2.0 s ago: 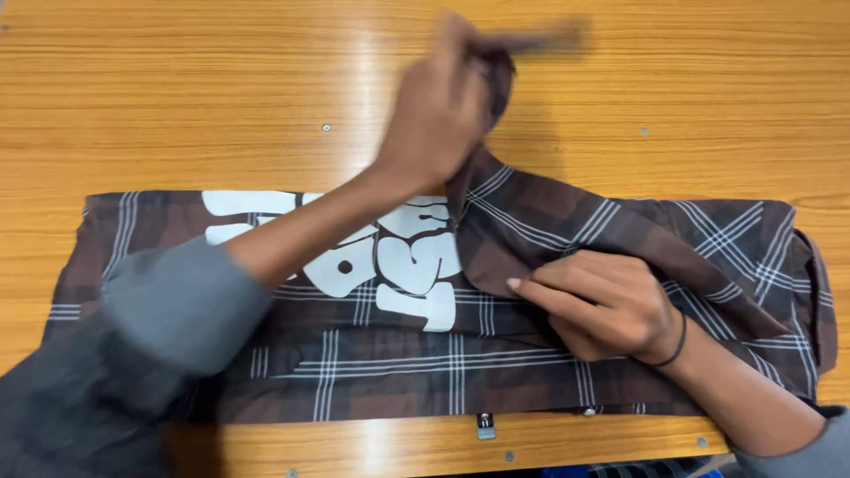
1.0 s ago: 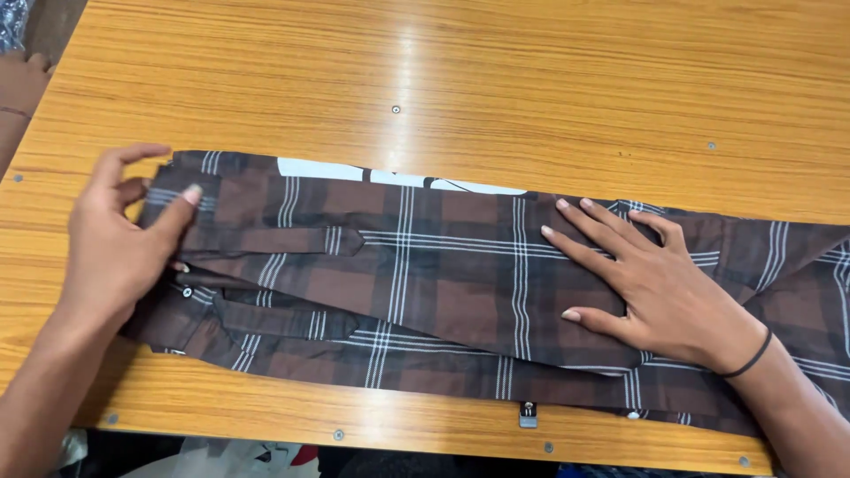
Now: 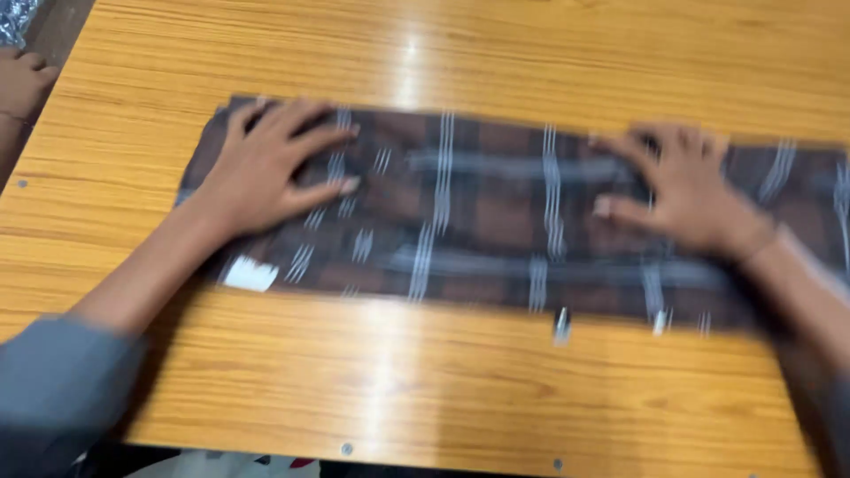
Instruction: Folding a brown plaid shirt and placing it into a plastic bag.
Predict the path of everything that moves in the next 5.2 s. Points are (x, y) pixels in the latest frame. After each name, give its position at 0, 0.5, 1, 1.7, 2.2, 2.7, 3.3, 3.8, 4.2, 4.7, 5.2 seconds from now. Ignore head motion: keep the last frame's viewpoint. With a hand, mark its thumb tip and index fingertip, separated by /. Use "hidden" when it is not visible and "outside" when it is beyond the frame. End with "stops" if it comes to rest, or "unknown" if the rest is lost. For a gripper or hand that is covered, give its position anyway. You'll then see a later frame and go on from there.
brown plaid shirt: (538, 219) (510, 202) (532, 177) (530, 201) (540, 242) (543, 160) (539, 171) stops
left hand: (350, 197)/(352, 137) (344, 259)/(318, 206) (414, 335)/(415, 307) outside/(401, 424) (440, 396)/(468, 396) (465, 166)/(447, 96) (488, 226)/(484, 195) (475, 217)/(472, 214) (474, 221)/(478, 221) (475, 221)/(474, 233) (477, 211)/(481, 186)
right hand: (602, 213)/(604, 139) (631, 149)/(639, 101) (574, 247)/(578, 192) (589, 465)/(572, 417) (705, 468)/(692, 432) (632, 181)/(643, 141) (570, 246)/(574, 197) (587, 246)/(594, 227) (573, 272)/(569, 251) (602, 266)/(581, 251) (571, 269)/(574, 245)

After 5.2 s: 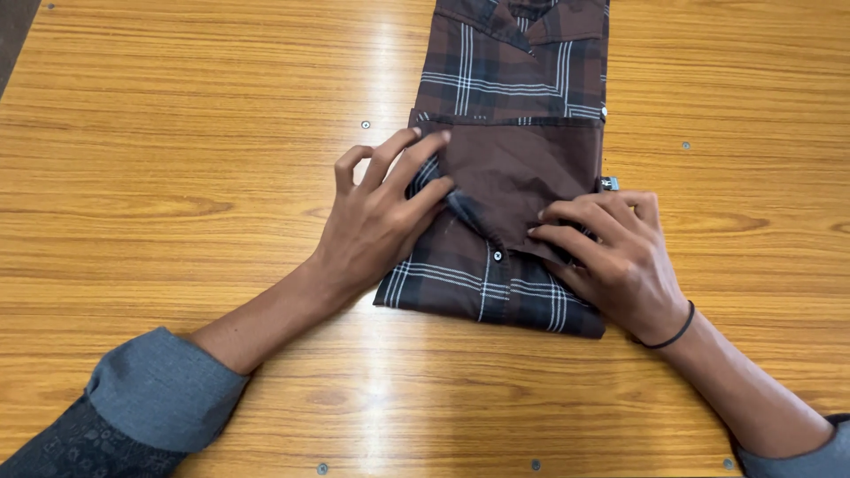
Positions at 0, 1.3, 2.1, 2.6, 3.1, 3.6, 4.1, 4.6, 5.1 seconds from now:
left hand: (445, 207)/(447, 181) (424, 208)/(397, 169) (441, 222)/(467, 169) (446, 220)/(451, 182) (445, 208)/(447, 188) (447, 210)/(449, 188) (437, 217)/(452, 188) (438, 214)/(449, 181) (459, 226)/(471, 166)
right hand: (543, 257)/(543, 234) (562, 228)/(575, 214) (542, 258)/(532, 232) (545, 220)/(553, 199) (564, 206)/(593, 189) (586, 189)/(596, 171) (586, 185)/(624, 166) (586, 184)/(611, 143) (535, 240)/(545, 158)

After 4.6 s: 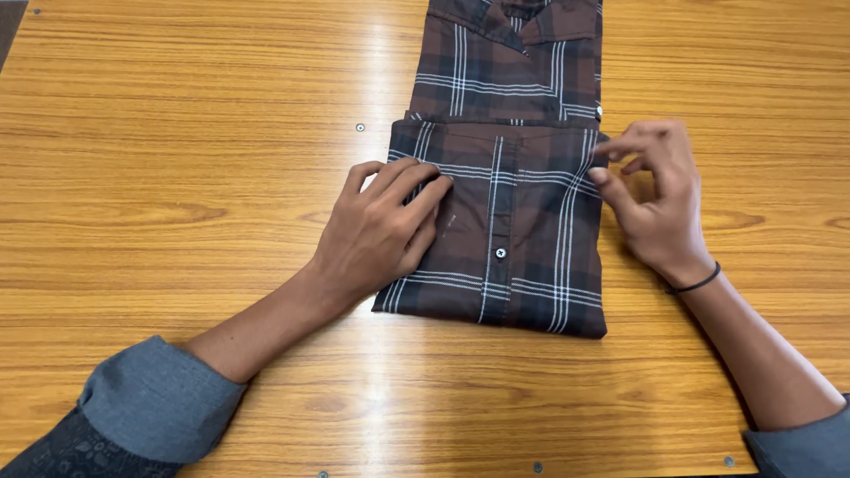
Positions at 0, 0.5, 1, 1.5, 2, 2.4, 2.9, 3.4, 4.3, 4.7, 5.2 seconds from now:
brown plaid shirt: (502, 159) (498, 162) (491, 160) (482, 159) (502, 263) (497, 225) (467, 202) (463, 202) (469, 196) (462, 188) (453, 180)
left hand: (434, 216)/(445, 183) (456, 228)/(467, 167) (444, 238)/(435, 185) (396, 309)/(411, 299) (448, 135)/(455, 105) (457, 312)/(492, 263) (392, 238)/(401, 180) (392, 242)/(401, 180) (380, 246)/(418, 222) (385, 249)/(401, 215) (354, 211)/(376, 187)
right hand: (581, 184)/(606, 143) (532, 240)/(540, 159) (533, 269)/(546, 190) (555, 333)/(534, 303) (619, 183)/(618, 155) (567, 161)/(573, 134) (530, 221)/(544, 147) (521, 233)/(533, 152) (528, 227)/(543, 147) (543, 252)/(541, 160) (543, 250)/(515, 218)

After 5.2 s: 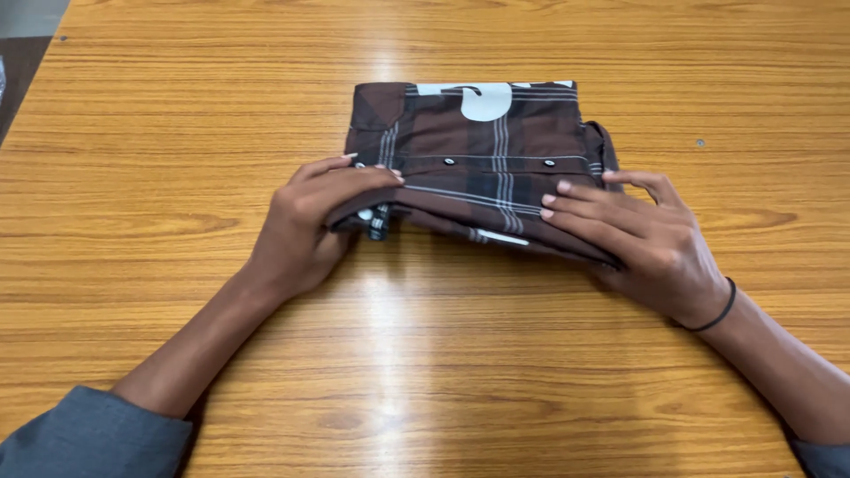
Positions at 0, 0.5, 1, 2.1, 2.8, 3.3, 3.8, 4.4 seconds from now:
brown plaid shirt: (478, 173) (479, 226) (483, 233) (500, 201) (488, 189) (495, 182) (502, 175) (510, 164)
clear plastic bag: hidden hidden hidden hidden hidden (272, 470) (262, 469) (168, 162)
left hand: (373, 208)/(396, 181) (356, 191)/(348, 200) (369, 200)/(361, 188) (206, 203)/(213, 167) (38, 87)/(52, 75) (49, 100)/(68, 86) (68, 98)/(75, 69) (197, 160)/(204, 154)
right hand: (578, 249)/(547, 213) (590, 229)/(589, 205) (584, 210)/(595, 212) (568, 251)/(527, 226) (553, 229)/(502, 207) (554, 223)/(507, 194) (557, 217)/(513, 184) (568, 200)/(529, 169)

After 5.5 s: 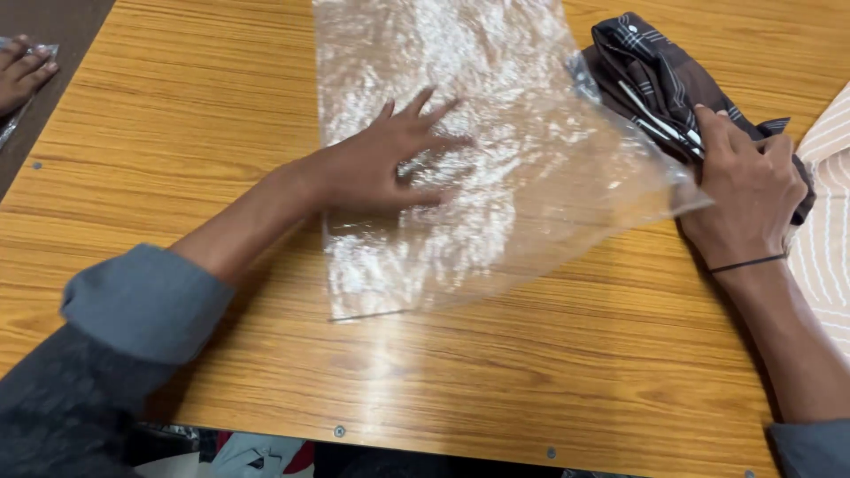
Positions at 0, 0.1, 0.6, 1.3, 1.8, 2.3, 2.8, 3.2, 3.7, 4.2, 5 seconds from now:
brown plaid shirt: (684, 113) (682, 109) (674, 86) (614, 155) (584, 202) (592, 169) (560, 171) (572, 155) (547, 42) (547, 42) (546, 104)
clear plastic bag: (478, 146) (477, 153) (357, 100) (370, 81) (474, 115) (573, 181) (558, 180) (568, 167) (546, 119) (540, 113) (524, 116)
left hand: (447, 196)/(461, 134) (442, 232)/(465, 168) (427, 173)/(428, 142) (415, 138)/(430, 105) (514, 255)/(541, 187) (576, 379)/(627, 340) (502, 305)/(538, 291) (511, 375)/(531, 322) (456, 255)/(469, 239) (418, 203)/(425, 186) (392, 144)/(364, 129)
right hand: (697, 167)/(706, 109) (694, 164)/(702, 111) (723, 154)/(724, 117) (701, 177)/(683, 148) (651, 221)/(644, 187) (648, 208)/(666, 181) (568, 262)/(558, 209) (556, 264)/(549, 206) (548, 217)/(556, 218) (682, 178)/(668, 152) (645, 190)/(679, 158)

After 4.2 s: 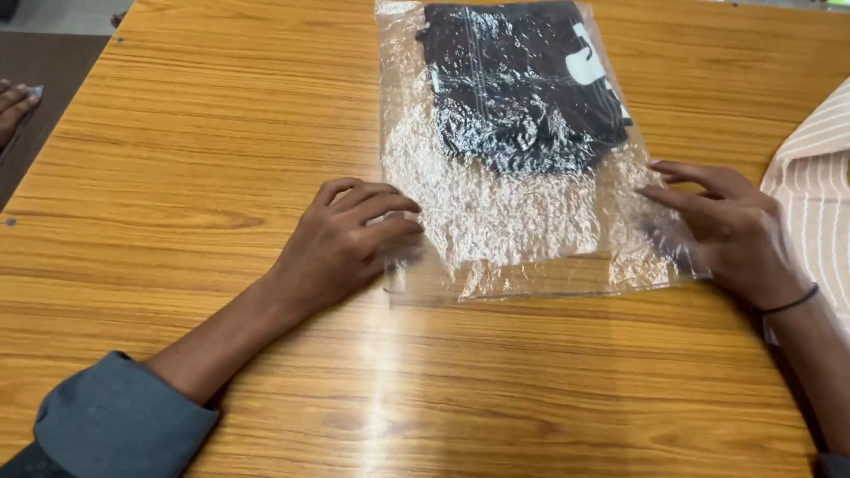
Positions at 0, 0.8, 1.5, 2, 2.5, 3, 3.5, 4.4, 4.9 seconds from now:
brown plaid shirt: (525, 86) (530, 145) (523, 179) (579, 116) (488, 304) (504, 305) (502, 304) (483, 253) (515, 316)
clear plastic bag: (525, 153) (510, 156) (502, 182) (551, 123) (478, 300) (483, 297) (484, 299) (475, 248) (527, 312)
left hand: (410, 244)/(416, 228) (382, 187)/(355, 173) (377, 195)/(371, 187) (347, 194)/(317, 208) (349, 168)/(338, 184) (477, 387)/(506, 289) (478, 392)/(503, 296) (409, 236)/(402, 168) (448, 285)/(452, 211)
right hand: (668, 208)/(652, 184) (632, 222)/(663, 189) (625, 245)/(632, 207) (681, 231)/(700, 237) (643, 208)/(644, 207) (538, 410)/(513, 291) (530, 412)/(508, 295) (584, 287)/(574, 217) (586, 268)/(593, 188)

